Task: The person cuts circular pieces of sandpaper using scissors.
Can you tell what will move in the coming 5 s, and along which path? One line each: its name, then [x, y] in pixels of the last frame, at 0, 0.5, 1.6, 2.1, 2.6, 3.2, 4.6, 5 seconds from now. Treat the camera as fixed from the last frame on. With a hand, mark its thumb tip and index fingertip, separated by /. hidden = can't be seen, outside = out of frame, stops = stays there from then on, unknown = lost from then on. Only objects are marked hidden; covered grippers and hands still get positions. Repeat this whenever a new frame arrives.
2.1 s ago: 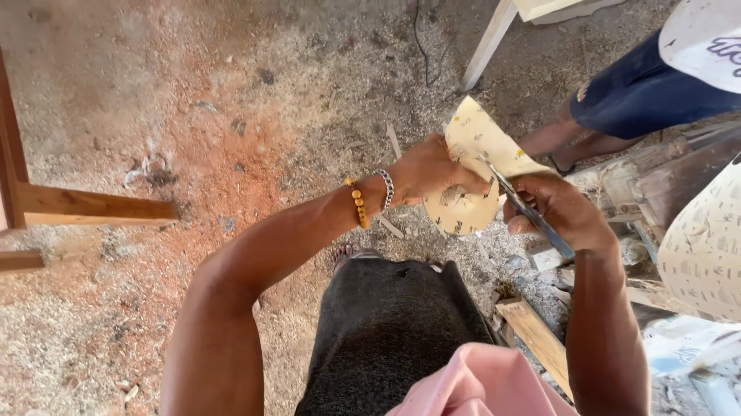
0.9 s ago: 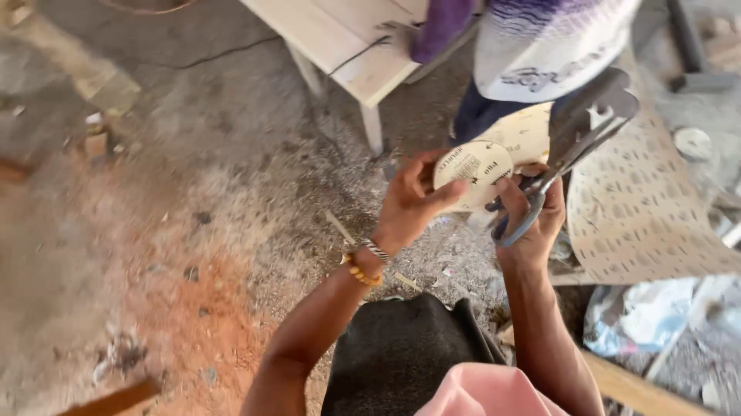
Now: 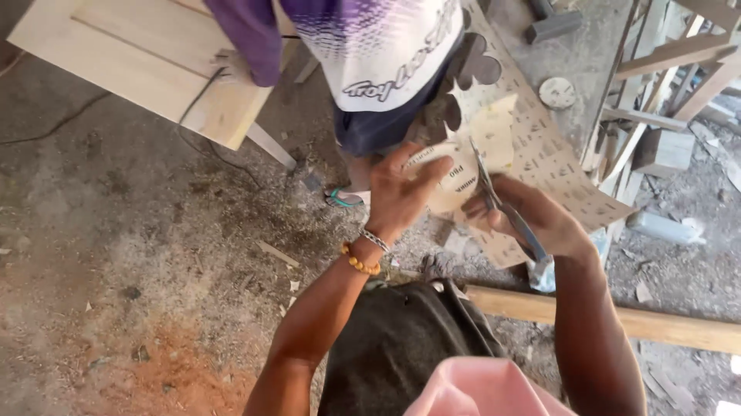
grey-handled scissors: [498, 202] [538, 170] [571, 171] [577, 186] [580, 203] [601, 161] [379, 255] [370, 257]
P80 sandpaper template disc: [442, 177] [509, 144] [540, 150] [549, 161] [561, 166] [561, 155] [353, 218] [346, 233]
smaller sandpaper sheet with round cutouts: [484, 144] [528, 111] [570, 137] [574, 171] [531, 149] [490, 128] stops
left hand: [449, 156]/[442, 149] [500, 133]/[487, 130] [539, 144]/[530, 140] [548, 160]/[542, 151] [557, 175]/[557, 172] [550, 159]/[543, 159] [353, 212]/[352, 207] [345, 224]/[346, 218]
right hand: [490, 215]/[473, 190] [534, 201]/[520, 174] [565, 195]/[549, 167] [577, 207]/[559, 188] [578, 213]/[564, 216] [571, 169]/[580, 156] [378, 254]/[371, 263] [366, 250]/[371, 272]

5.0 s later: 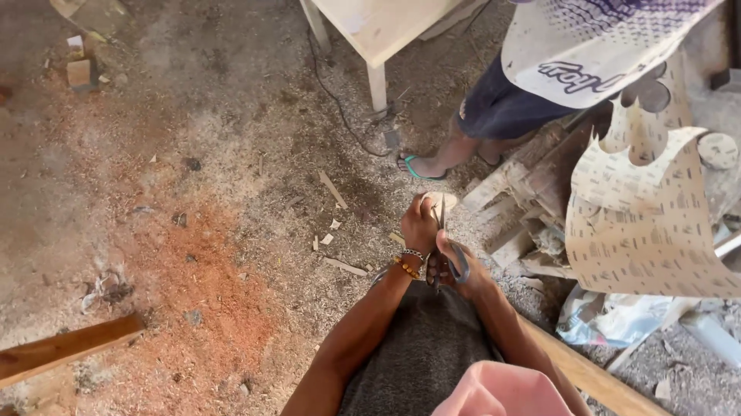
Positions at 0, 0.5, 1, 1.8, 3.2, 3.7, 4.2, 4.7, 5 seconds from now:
grey-handled scissors: [443, 240] [442, 259] [522, 256] [529, 198] [478, 219] [476, 217] [471, 216] [475, 215] [478, 215]
P80 sandpaper template disc: [437, 207] [397, 197] [497, 242] [607, 243] stops
P180 sandpaper disc: hidden hidden [438, 232] [494, 210] [454, 159] [451, 165] [448, 161] [454, 141] [453, 150]
left hand: [427, 199]/[428, 193] [391, 190]/[391, 193] [429, 216]/[428, 216] [470, 181]/[490, 187] [433, 146]/[434, 143] [434, 151]/[435, 148] [430, 145]/[430, 139] [441, 153]/[436, 147] [448, 159]/[435, 142]
right hand: [446, 232]/[434, 253] [451, 249]/[431, 265] [501, 252]/[510, 244] [515, 209]/[502, 199] [460, 239]/[470, 227] [469, 240]/[461, 224] [461, 240]/[458, 227] [473, 239]/[457, 223] [476, 234]/[460, 222]

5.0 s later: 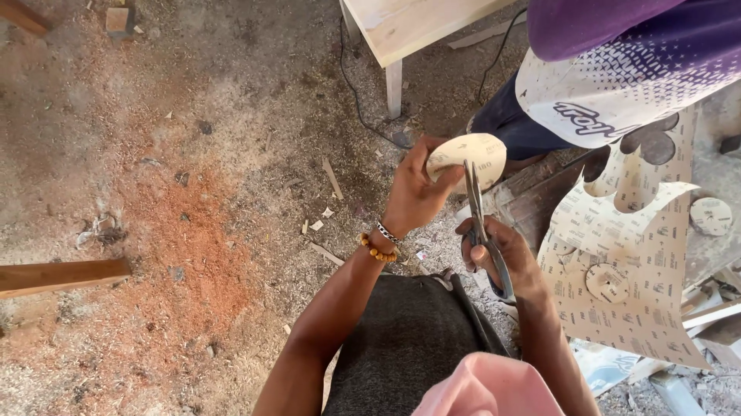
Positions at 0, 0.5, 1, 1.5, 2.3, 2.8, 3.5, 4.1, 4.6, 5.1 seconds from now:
P180 sandpaper disc: [468, 162] [469, 164] [470, 165] [472, 173] [448, 148] [469, 161] [477, 168] [480, 168] [481, 177] [475, 179]
left hand: [461, 170]/[451, 151] [455, 161]/[454, 156] [453, 156]/[454, 155] [458, 162]/[461, 162] [438, 148]/[427, 140] [452, 153]/[451, 156] [460, 162]/[456, 167] [460, 166]/[465, 160] [465, 164]/[464, 160] [459, 165]/[451, 158]
right hand: [474, 250]/[461, 235] [465, 253]/[457, 238] [458, 251]/[461, 235] [469, 250]/[460, 235] [460, 269]/[457, 244] [459, 249]/[460, 232] [458, 247]/[465, 229] [467, 243]/[466, 229] [469, 255]/[473, 236] [467, 265]/[470, 244]

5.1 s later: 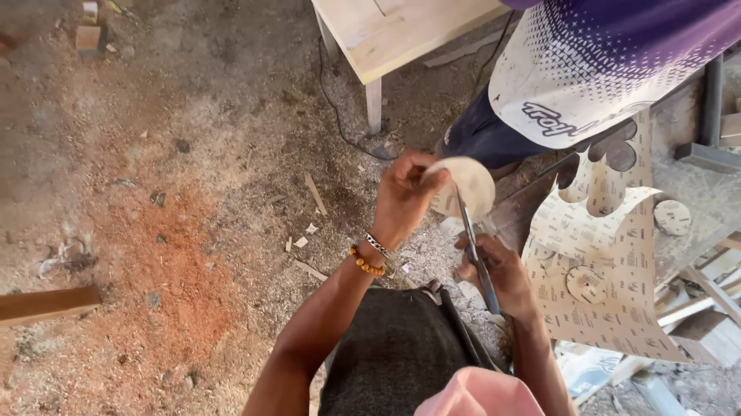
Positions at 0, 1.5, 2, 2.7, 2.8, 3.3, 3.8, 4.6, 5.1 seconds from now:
P180 sandpaper disc: [461, 187] [461, 183] [461, 186] [450, 173] [454, 175] [459, 179] [459, 183] [464, 182] [467, 187]
left hand: [445, 173]/[437, 167] [442, 171]/[450, 167] [444, 172]/[449, 170] [445, 173]/[436, 160] [449, 171]/[441, 156] [445, 171]/[441, 187] [442, 174]/[445, 190] [441, 176]/[445, 171] [449, 174]/[452, 168]
right hand: [457, 271]/[458, 250] [451, 255]/[454, 240] [451, 257]/[455, 243] [455, 265]/[454, 246] [456, 263]/[454, 245] [452, 252]/[454, 242] [449, 253]/[454, 240] [466, 257]/[455, 241] [455, 260]/[459, 248]

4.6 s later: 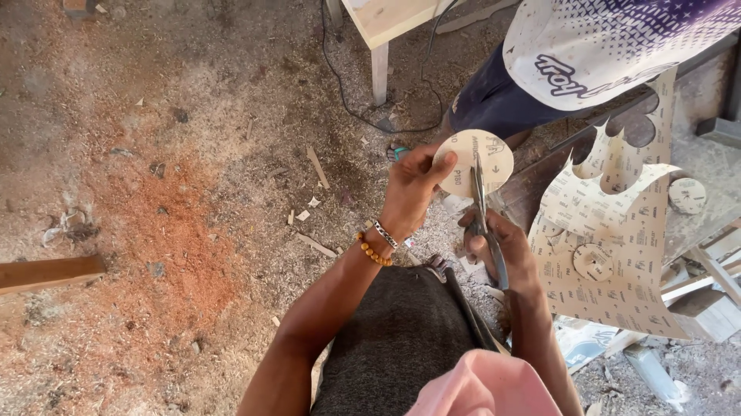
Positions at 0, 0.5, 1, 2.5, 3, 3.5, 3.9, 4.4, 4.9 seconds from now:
grey-handled scissors: [484, 222] [484, 228] [474, 228] [560, 263] [686, 360] [641, 307] [668, 313] [645, 205] [604, 202]
P80 sandpaper template disc: [593, 262] [593, 262] [593, 262] [593, 262] [593, 262] [617, 301] [635, 304] [602, 211] [561, 204]
P180 sandpaper disc: [474, 163] [476, 169] [457, 157] [481, 243] [651, 278] stops
smaller sandpaper sheet with round cutouts: [595, 201] [595, 201] [595, 201] [595, 201] [595, 201] [610, 236] [613, 209] [648, 167] [606, 178]
left hand: [451, 156]/[456, 151] [461, 154]/[463, 148] [449, 153]/[447, 147] [500, 236]/[504, 228] [557, 265]/[546, 251] [569, 228]/[556, 210] [563, 216]/[554, 212] [564, 214]/[563, 194] [528, 209]/[525, 199]
right hand: [474, 242]/[463, 225] [462, 245]/[467, 232] [461, 246]/[456, 232] [541, 256]/[542, 244] [674, 341]/[676, 348] [618, 307]/[654, 308] [648, 319]/[665, 319] [624, 212]/[656, 206] [581, 214]/[617, 204]

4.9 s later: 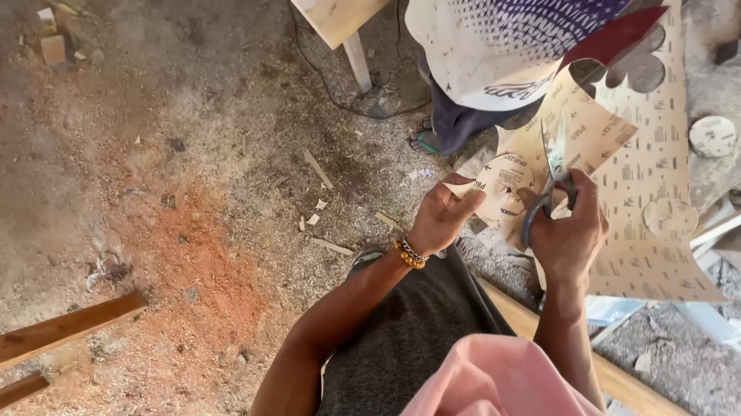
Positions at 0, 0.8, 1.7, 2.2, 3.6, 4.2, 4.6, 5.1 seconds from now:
grey-handled scissors: [553, 176] [516, 193] [435, 144] [426, 129] [435, 125] [451, 131] [438, 130] [407, 189]
P80 sandpaper template disc: [507, 187] [457, 201] [405, 156] [391, 144] [384, 140] [386, 155] [389, 172] [355, 131]
smaller sandpaper sheet with round cutouts: [556, 144] [462, 124] [380, 67] [364, 49] [358, 52] [345, 68] [309, 114] [257, 119]
left hand: [478, 197]/[478, 184] [430, 214]/[436, 201] [385, 177]/[376, 167] [364, 168]/[357, 159] [355, 160]/[332, 142] [354, 165]/[350, 153] [379, 170]/[378, 157] [336, 157]/[316, 131]
right hand: [531, 193]/[568, 175] [495, 199]/[547, 178] [420, 162]/[447, 130] [415, 155]/[436, 117] [406, 141]/[445, 110] [411, 163]/[424, 118] [408, 164]/[411, 112] [387, 211]/[386, 166]

